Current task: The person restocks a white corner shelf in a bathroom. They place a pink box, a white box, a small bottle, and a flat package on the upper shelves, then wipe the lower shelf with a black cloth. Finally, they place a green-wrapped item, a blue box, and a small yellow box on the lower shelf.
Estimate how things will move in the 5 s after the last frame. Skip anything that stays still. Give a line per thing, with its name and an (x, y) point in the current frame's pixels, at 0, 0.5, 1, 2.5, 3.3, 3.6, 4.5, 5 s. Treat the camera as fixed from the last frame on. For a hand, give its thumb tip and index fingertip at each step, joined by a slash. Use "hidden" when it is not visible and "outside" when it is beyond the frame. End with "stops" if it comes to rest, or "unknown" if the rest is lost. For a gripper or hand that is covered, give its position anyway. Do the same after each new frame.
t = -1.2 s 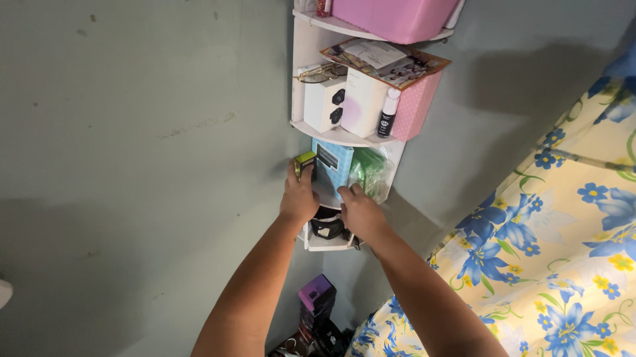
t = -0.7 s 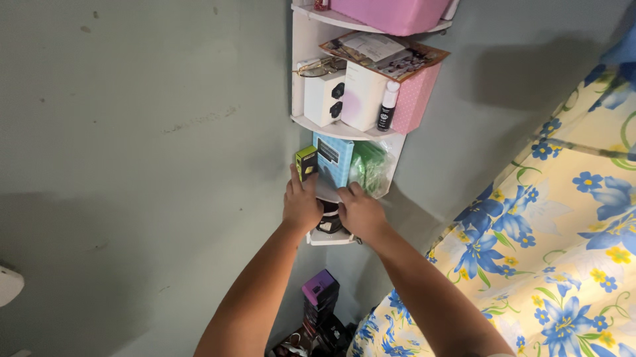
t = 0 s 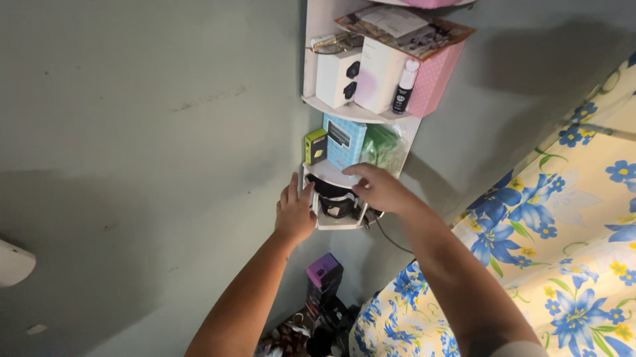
black cloth with white edge: (329, 188) (329, 188) (324, 190) (335, 204) (373, 242) (355, 257) (363, 261) (355, 254)
left hand: (311, 215)/(310, 182) (307, 220)/(308, 190) (321, 247)/(318, 222) (322, 244)/(317, 219) (328, 234)/(335, 230) (338, 254)/(339, 242) (341, 213)/(331, 185) (344, 214)/(328, 184)
right hand: (357, 187)/(346, 171) (353, 204)/(345, 193) (336, 224)/(322, 204) (340, 235)/(346, 211) (390, 226)/(370, 222) (370, 247)/(356, 248) (372, 264)/(366, 252) (358, 253)/(353, 247)

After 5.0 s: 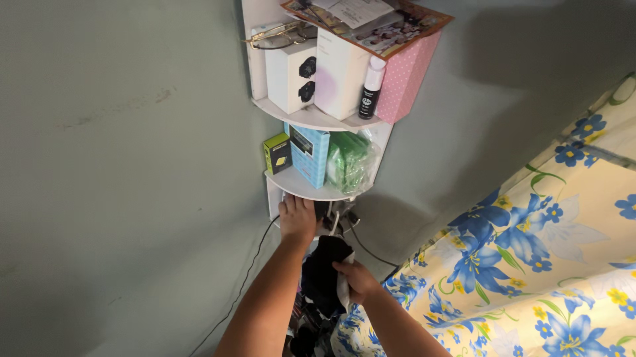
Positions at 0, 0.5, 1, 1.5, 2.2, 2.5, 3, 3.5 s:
black cloth with white edge: (326, 274) (320, 268) (318, 270) (314, 271) (311, 272) (308, 274) (307, 271) (310, 269)
black pouch with strap: (319, 211) (315, 215) (310, 219) (305, 220) (306, 220) (307, 219) (301, 225) (288, 247)
left hand: (321, 220)/(302, 188) (319, 230)/(304, 207) (317, 236)/(301, 219) (316, 235)/(296, 222) (317, 239)/(300, 223) (318, 236)/(300, 218) (311, 244)/(292, 229) (296, 267)/(274, 253)
right hand: (335, 263)/(330, 255) (329, 255)/(323, 251) (324, 259)/(318, 251) (322, 259)/(317, 248) (323, 250)/(321, 240) (316, 250)/(309, 242) stops

